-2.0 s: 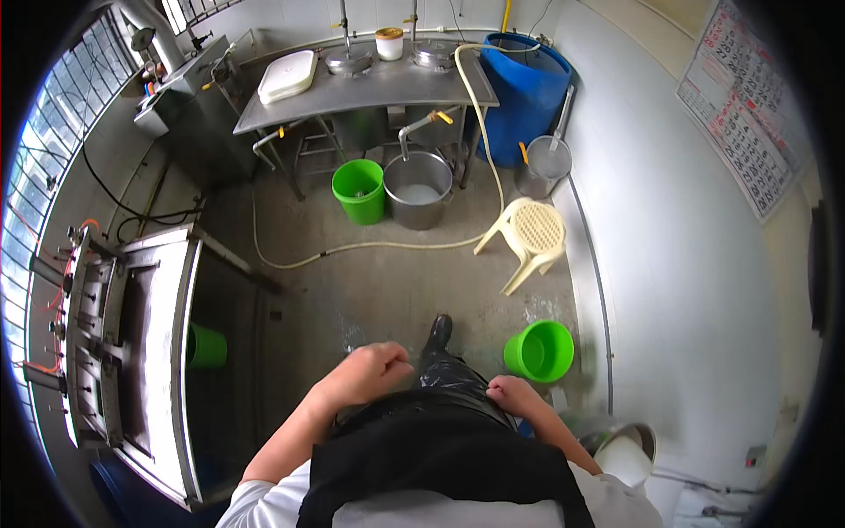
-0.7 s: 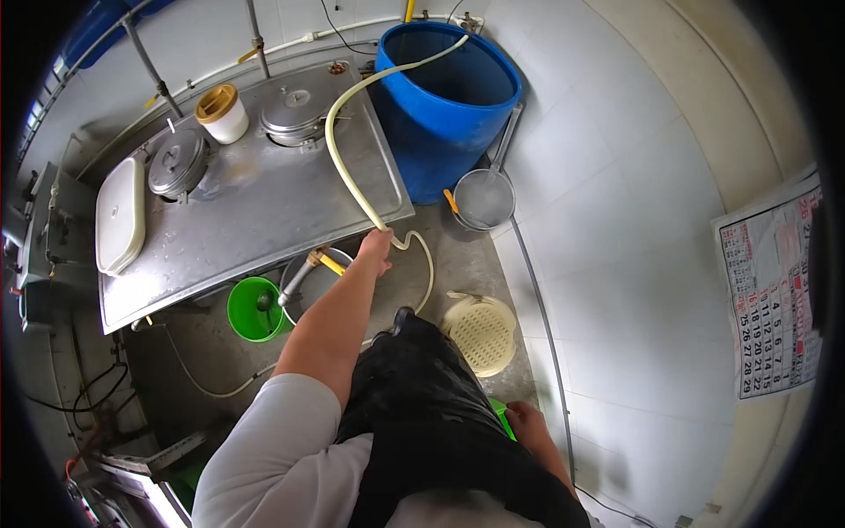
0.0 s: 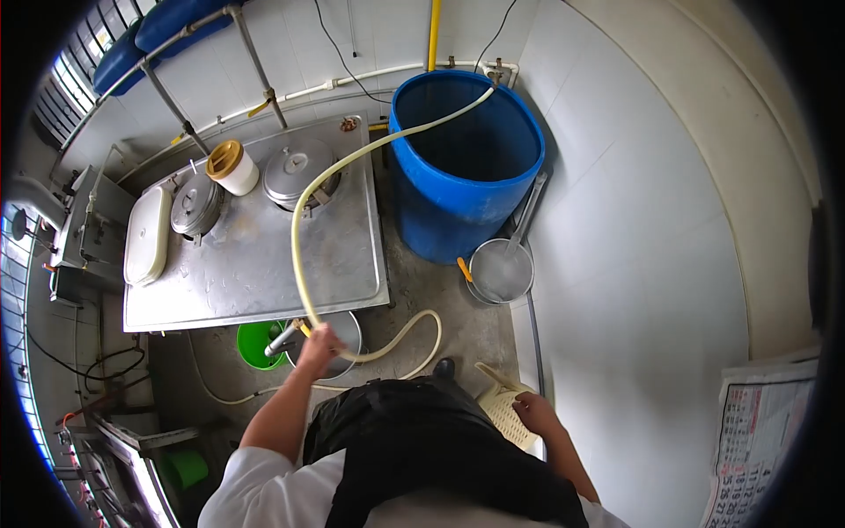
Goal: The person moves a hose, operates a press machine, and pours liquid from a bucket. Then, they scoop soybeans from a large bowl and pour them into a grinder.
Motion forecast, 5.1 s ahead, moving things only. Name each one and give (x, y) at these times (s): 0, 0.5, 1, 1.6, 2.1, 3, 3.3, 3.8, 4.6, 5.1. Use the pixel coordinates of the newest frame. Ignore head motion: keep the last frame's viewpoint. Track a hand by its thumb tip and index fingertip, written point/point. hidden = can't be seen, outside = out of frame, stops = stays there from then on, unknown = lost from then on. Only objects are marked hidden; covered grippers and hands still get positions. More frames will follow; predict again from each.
long yellowish hose: (319, 330) (136, 297) (134, 231) (157, 232) (191, 321) (213, 514) (161, 518) (145, 527) hidden hidden
left hand: (324, 318)/(332, 328) (140, 172)/(128, 171) (171, 94)/(156, 107) (212, 326)/(218, 336) (287, 465)/(294, 464) (219, 519)/(225, 521) outside outside outside outside
right hand: (514, 400)/(517, 396) (490, 245)/(491, 237) (308, 79)/(299, 48) (201, 120)/(200, 111) (242, 97)/(237, 92) (213, 504)/(205, 496) (93, 425)/(93, 418) (89, 330)/(92, 323) unknown

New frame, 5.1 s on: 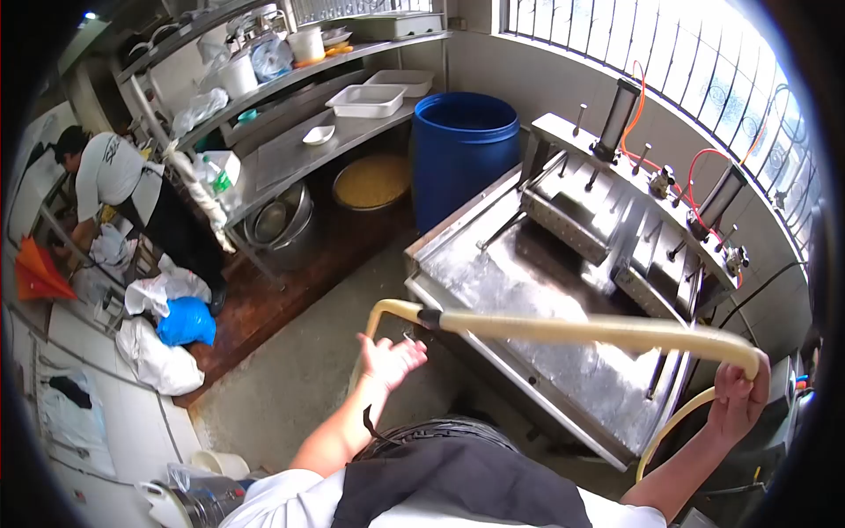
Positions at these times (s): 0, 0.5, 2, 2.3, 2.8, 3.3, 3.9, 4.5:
long yellowish hose: (528, 327) (592, 230) (722, 352) (629, 104) (647, 152) (691, 84) (691, 90) (663, 148)
left hand: (358, 326)/(387, 340) (344, 198)/(342, 198) outside (487, 97)/(483, 109) (549, 97)/(539, 67) (587, 88)/(579, 96) (601, 93)/(594, 98) (565, 132)/(561, 133)
right hand: (747, 389)/(738, 357) (774, 336)/(774, 327) (774, 374)/(776, 370) (684, 241)/(690, 248) (728, 247)/(737, 251) (721, 196)/(728, 203) (699, 195)/(707, 204) (671, 239)/(673, 253)

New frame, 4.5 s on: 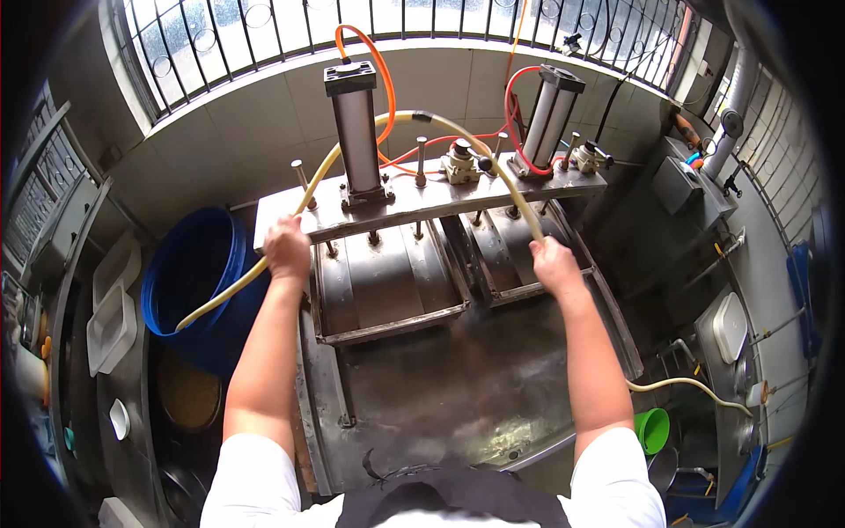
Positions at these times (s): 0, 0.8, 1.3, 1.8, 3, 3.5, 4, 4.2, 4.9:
long yellowish hose: (442, 121) (420, 158) (253, 225) (404, 165) hidden hidden hidden hidden hidden
left hand: (297, 216)/(293, 220) (277, 225)/(272, 229) (276, 236)/(262, 233) (246, 278)/(217, 264) (585, 501)/(599, 486) outside outside outside unknown
right hand: (534, 239)/(543, 246) (515, 262)/(525, 265) (532, 288)/(542, 261) (474, 395)/(473, 381) outside outside outside outside outside

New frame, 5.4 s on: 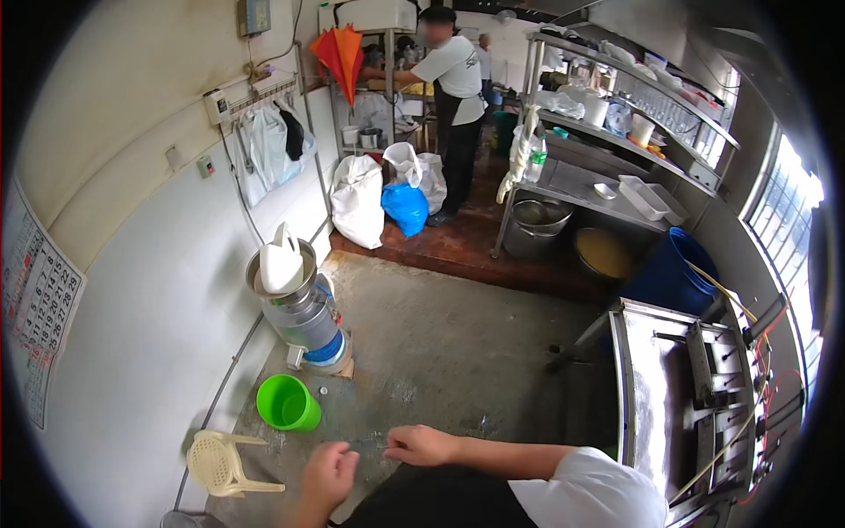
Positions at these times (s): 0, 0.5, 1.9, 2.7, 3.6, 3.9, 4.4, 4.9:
left hand: (354, 454)/(344, 446) (408, 477)/(400, 466) (470, 484)/(469, 473) (468, 483)/(463, 474) (386, 470)/(383, 464) (354, 490)/(352, 488) (329, 527)/(325, 527) outside
right hand: (390, 453)/(391, 446) (441, 503)/(431, 497) (531, 438)/(510, 446) (489, 455)/(474, 460) (463, 412)/(455, 420) (431, 434)/(428, 433) (358, 483)/(357, 476) (293, 495)/(297, 495)

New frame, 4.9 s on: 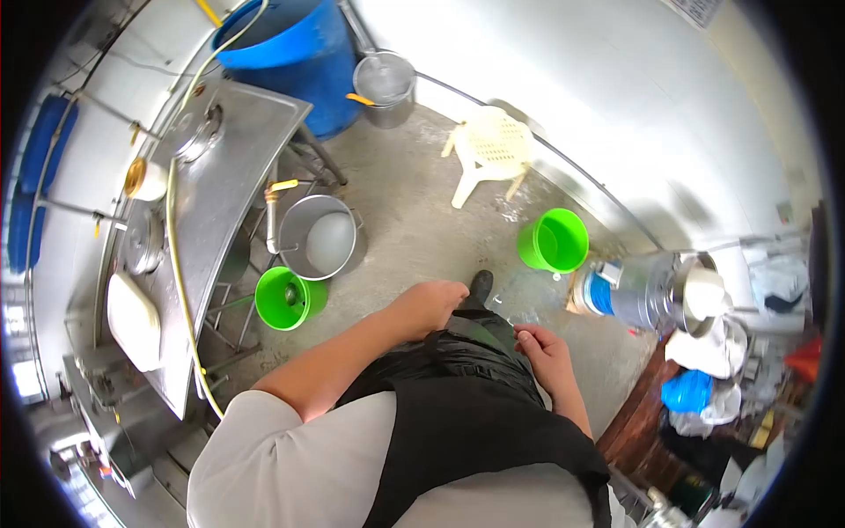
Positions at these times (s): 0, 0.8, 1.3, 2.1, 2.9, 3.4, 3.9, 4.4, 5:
large stainless steel pot: (322, 238) (322, 238) (322, 238) (330, 221) (545, 307) (550, 356) (558, 313) (543, 406) (527, 446)
left hand: (460, 301)/(458, 298) (291, 189)/(260, 173) (262, 196)/(239, 169) (264, 192)/(242, 167) (388, 201)/(378, 183) (495, 231)/(490, 218) (497, 216)/(493, 208) (554, 230)/(549, 220) (648, 357)/(654, 349)
right hand: (522, 332)/(516, 327) (456, 233)/(461, 231) (364, 228)/(378, 221) (346, 221)/(365, 216) (541, 311)/(563, 331) (555, 332)/(570, 346) (553, 300)/(575, 312) (566, 419)/(555, 431) (529, 472)/(520, 469)

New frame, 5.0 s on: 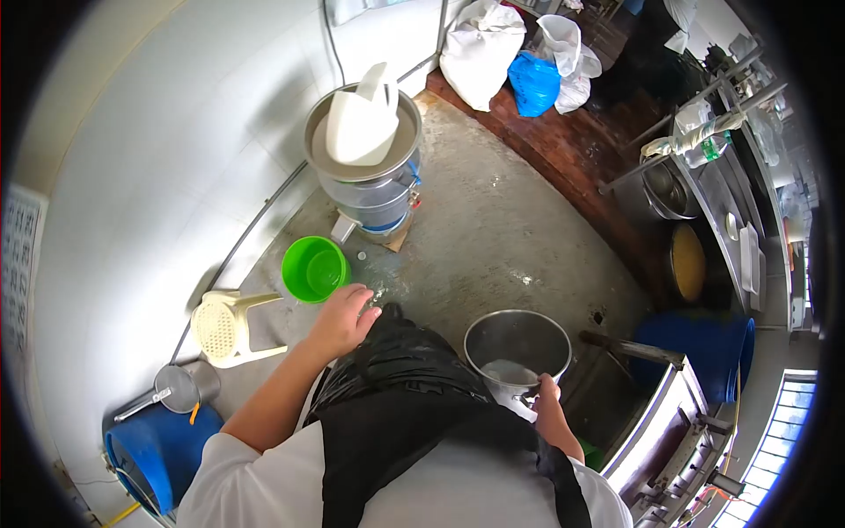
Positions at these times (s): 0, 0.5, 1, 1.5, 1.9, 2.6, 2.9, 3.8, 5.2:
large stainless steel pot: (516, 360) (535, 239) (497, 145) (468, 125) (460, 166) (377, 316) (362, 331) (332, 277) (342, 279)
left hand: (376, 310)/(369, 292) (408, 164)/(401, 150) (387, 153)/(386, 161) (384, 145)/(385, 153) (382, 148)/(381, 155) (406, 357)/(405, 378) (399, 356)/(414, 360) (346, 305)/(353, 305) (363, 320)/(373, 327)
right hand: (541, 374)/(536, 380) (554, 272)/(556, 278) (528, 177)/(533, 183) (501, 144)/(502, 140) (490, 166)/(481, 152) (414, 275)/(407, 264) (401, 298)/(402, 297) (373, 258)/(376, 259) (427, 254)/(429, 247)

